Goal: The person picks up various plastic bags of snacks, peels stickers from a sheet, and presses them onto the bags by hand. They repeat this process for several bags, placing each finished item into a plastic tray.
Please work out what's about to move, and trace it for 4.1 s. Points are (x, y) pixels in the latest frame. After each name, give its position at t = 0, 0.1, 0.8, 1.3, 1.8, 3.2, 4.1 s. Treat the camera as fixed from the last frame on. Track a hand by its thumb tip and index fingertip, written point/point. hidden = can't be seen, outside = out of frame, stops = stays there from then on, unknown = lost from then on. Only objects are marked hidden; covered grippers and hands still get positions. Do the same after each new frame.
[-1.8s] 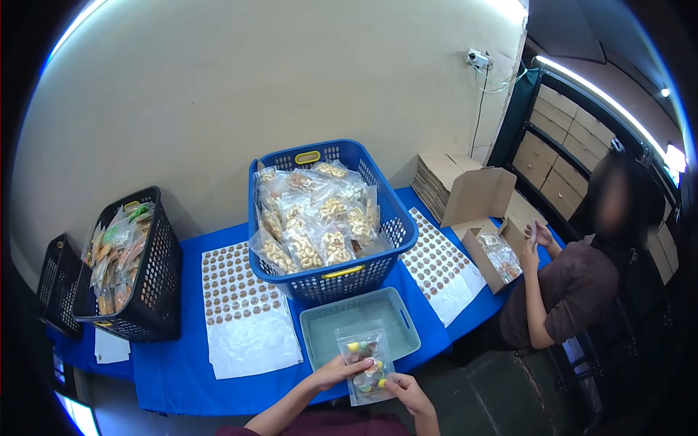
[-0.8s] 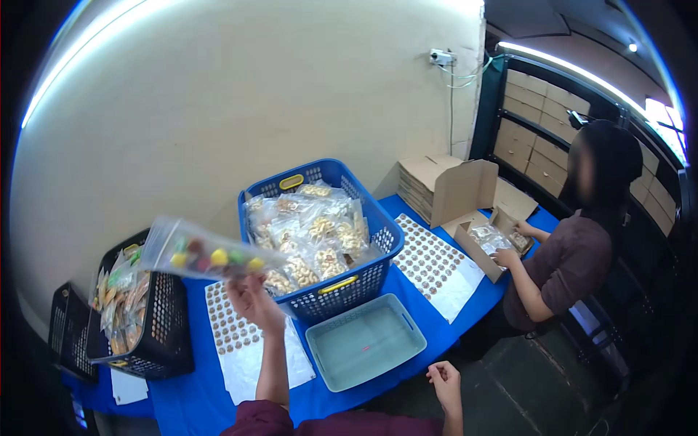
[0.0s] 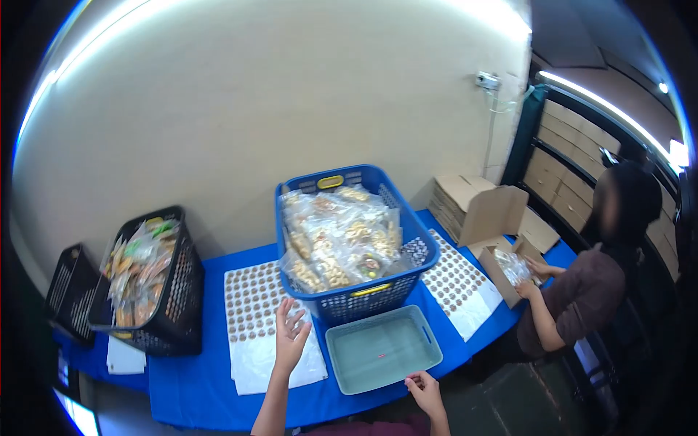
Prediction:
clear bag of orange balls: (143, 306) (143, 306) (143, 306) (143, 306) (167, 302) (199, 383) (146, 388)
round brown sticker: hidden hidden hidden hidden hidden (182, 339) (236, 339)
left hand: (310, 325)/(286, 300) (265, 323)/(249, 304) (127, 317)/(127, 314) (141, 310)/(144, 311) (171, 292)/(168, 291) (195, 390)/(202, 383) (148, 393)/(151, 389)
right hand: (408, 380)/(409, 378) (393, 376)/(394, 375) (268, 386)/(272, 383) (259, 417)/(267, 413) (272, 427)/(281, 423) (205, 410)/(208, 412) (236, 352)/(240, 334)

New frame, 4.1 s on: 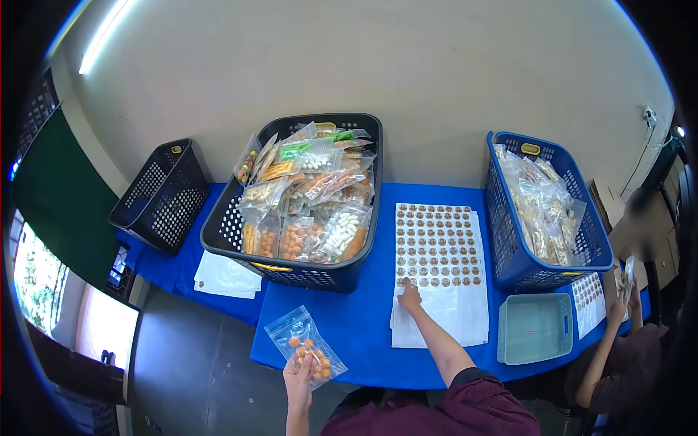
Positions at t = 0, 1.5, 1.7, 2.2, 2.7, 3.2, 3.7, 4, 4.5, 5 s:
clear bag of orange balls: (305, 349) (362, 345) (403, 343) (483, 357) (489, 345) (470, 327) (465, 327) (471, 332) (463, 336) (480, 351)
round brown sticker: (401, 282) (401, 354) (423, 376) (506, 368) (488, 356) (470, 332) (463, 332) (465, 336) (458, 341) (474, 354)
left hand: (307, 356)/(309, 348) (362, 352)/(362, 344) (400, 350)/(402, 344) (474, 351)/(478, 351) (472, 343)/(483, 342) (462, 337)/(467, 324) (457, 334)/(461, 323) (460, 339)/(465, 328) (453, 339)/(459, 334) (470, 356)/(475, 347)
right hand: (397, 297)/(406, 278) (403, 350)/(403, 350) (424, 373)/(422, 372) (509, 368)/(507, 363) (496, 358)/(508, 350) (477, 337)/(491, 327) (473, 335)/(497, 322) (472, 331)/(483, 319) (469, 342)/(469, 335) (476, 365)/(480, 350)

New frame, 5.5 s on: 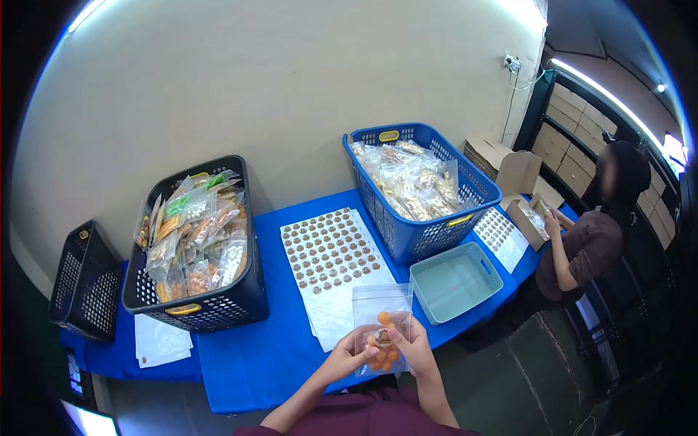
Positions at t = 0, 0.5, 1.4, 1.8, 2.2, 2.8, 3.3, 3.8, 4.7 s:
clear bag of orange balls: (382, 330) (382, 328) (427, 281) (437, 273) (436, 271) (427, 263) (418, 275) (350, 260) (434, 285)
round brown sticker: (383, 338) (383, 333) (438, 276) (451, 268) (451, 264) (441, 259) hidden hidden hidden
left hand: (377, 347)/(381, 328) (376, 332)/(382, 324) (435, 273)/(435, 273) (450, 270)/(444, 266) (451, 266)/(445, 263) (424, 243)/(419, 239) (431, 244)/(432, 242) (341, 231)/(349, 241) (447, 270)/(446, 270)
right hand: (390, 328)/(387, 320) (391, 326)/(387, 318) (447, 270)/(440, 272) (456, 258)/(453, 260) (457, 255)/(453, 254) (444, 262)/(437, 255) (436, 250)/(439, 251) (434, 282)/(431, 284) (460, 267)/(462, 267)

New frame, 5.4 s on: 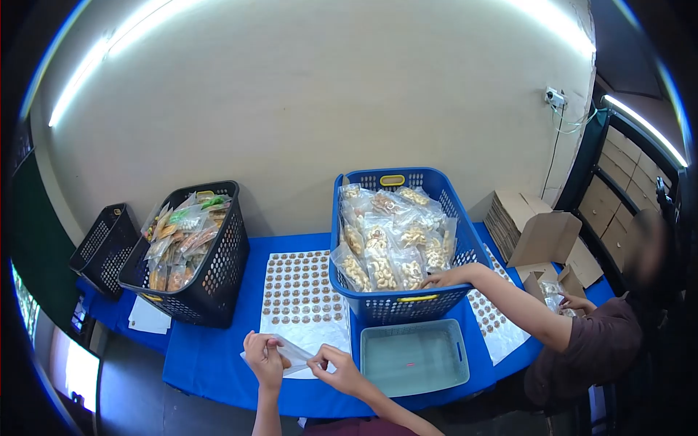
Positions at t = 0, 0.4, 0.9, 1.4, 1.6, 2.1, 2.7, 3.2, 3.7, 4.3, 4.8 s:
clear bag of orange balls: (286, 355) (235, 350) (349, 361) (393, 340) (405, 347) (346, 273) (362, 270) stops
round brown sticker: hidden hidden (355, 358) (393, 343) (406, 353) (347, 274) (371, 262) hidden hidden hidden hidden
left hand: (269, 336)/(271, 346) (205, 324)/(215, 331) (344, 317)/(359, 322) (385, 340)/(397, 344) (400, 363)/(406, 359) (356, 300)/(354, 289) (353, 285)/(337, 260) (253, 329)/(243, 316) (153, 304)/(150, 296) (169, 246)/(169, 242) (189, 276)/(193, 272)
right hand: (311, 366)/(317, 367) (423, 366)/(424, 371) (373, 373)/(357, 375) (392, 377)/(386, 381) (405, 374)/(397, 377) (427, 369)/(421, 373) (436, 381)/(432, 386) (390, 338)/(389, 332) (325, 307)/(324, 289) (322, 365)/(323, 356) (289, 358)/(291, 351)

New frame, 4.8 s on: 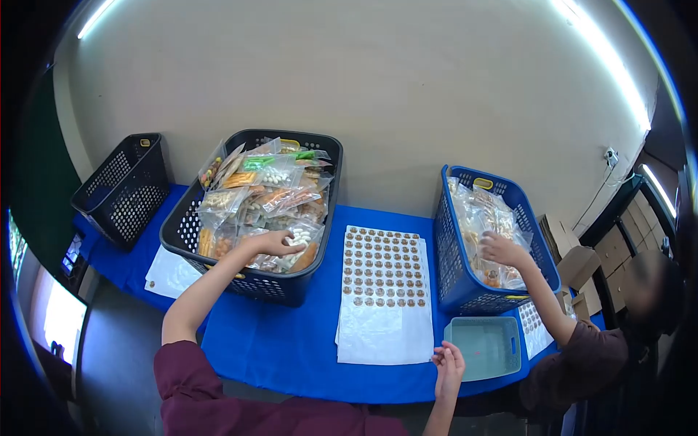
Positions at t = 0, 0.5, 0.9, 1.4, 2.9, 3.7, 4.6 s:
clear bag of orange balls: (249, 239) (250, 188) (211, 267) (192, 310) (340, 311) stops
round brown sticker: (358, 301) (358, 301) (358, 301) (357, 297) (340, 302) (340, 310) (355, 315)
left hand: (304, 250)/(289, 242) (252, 221)/(259, 212) (209, 284)/(208, 264) (186, 315)/(190, 301) (332, 314)/(337, 308) (341, 326)/(341, 313) (338, 315)/(339, 304)
right hand: (448, 350)/(444, 343) (416, 348)/(414, 344) (359, 328)/(360, 323) (353, 316)/(362, 298) (353, 319)/(358, 306) (352, 316)/(376, 288) (346, 330)/(351, 321)

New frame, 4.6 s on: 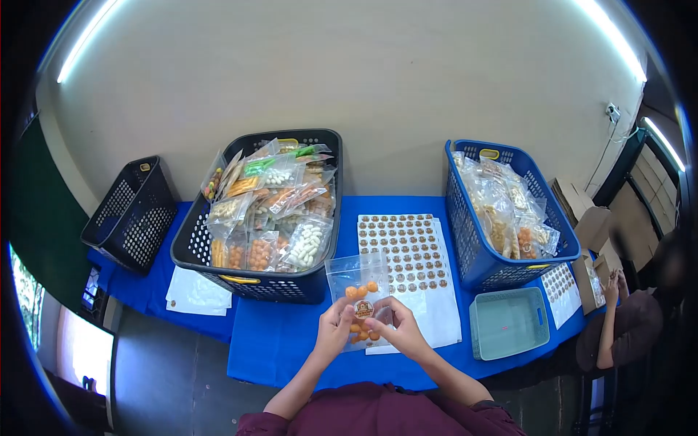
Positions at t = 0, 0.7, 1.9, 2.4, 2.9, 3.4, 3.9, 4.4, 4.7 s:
clear bag of orange balls: (359, 302) (412, 322) (515, 285) (524, 280) (529, 289) (525, 300) (518, 308) (519, 326) (521, 312)
round brown sticker: (363, 310) (413, 331) (522, 286) (533, 283) (536, 292) (532, 305) (526, 313) hidden hidden
left hand: (356, 308)/(357, 296) (408, 335)/(409, 323) (510, 288)/(507, 286) (521, 283)/(518, 284) (526, 294)/(521, 292) (522, 307)/(518, 306) (506, 288)/(510, 294) (525, 308)/(521, 310) (524, 295)/(517, 301)
right hand: (367, 323)/(371, 312) (412, 331)/(412, 325) (518, 288)/(517, 286) (527, 290)/(525, 284) (532, 294)/(532, 291) (528, 301)/(525, 302) (517, 321)/(515, 315) (532, 310)/(531, 305) (527, 306)/(526, 307)

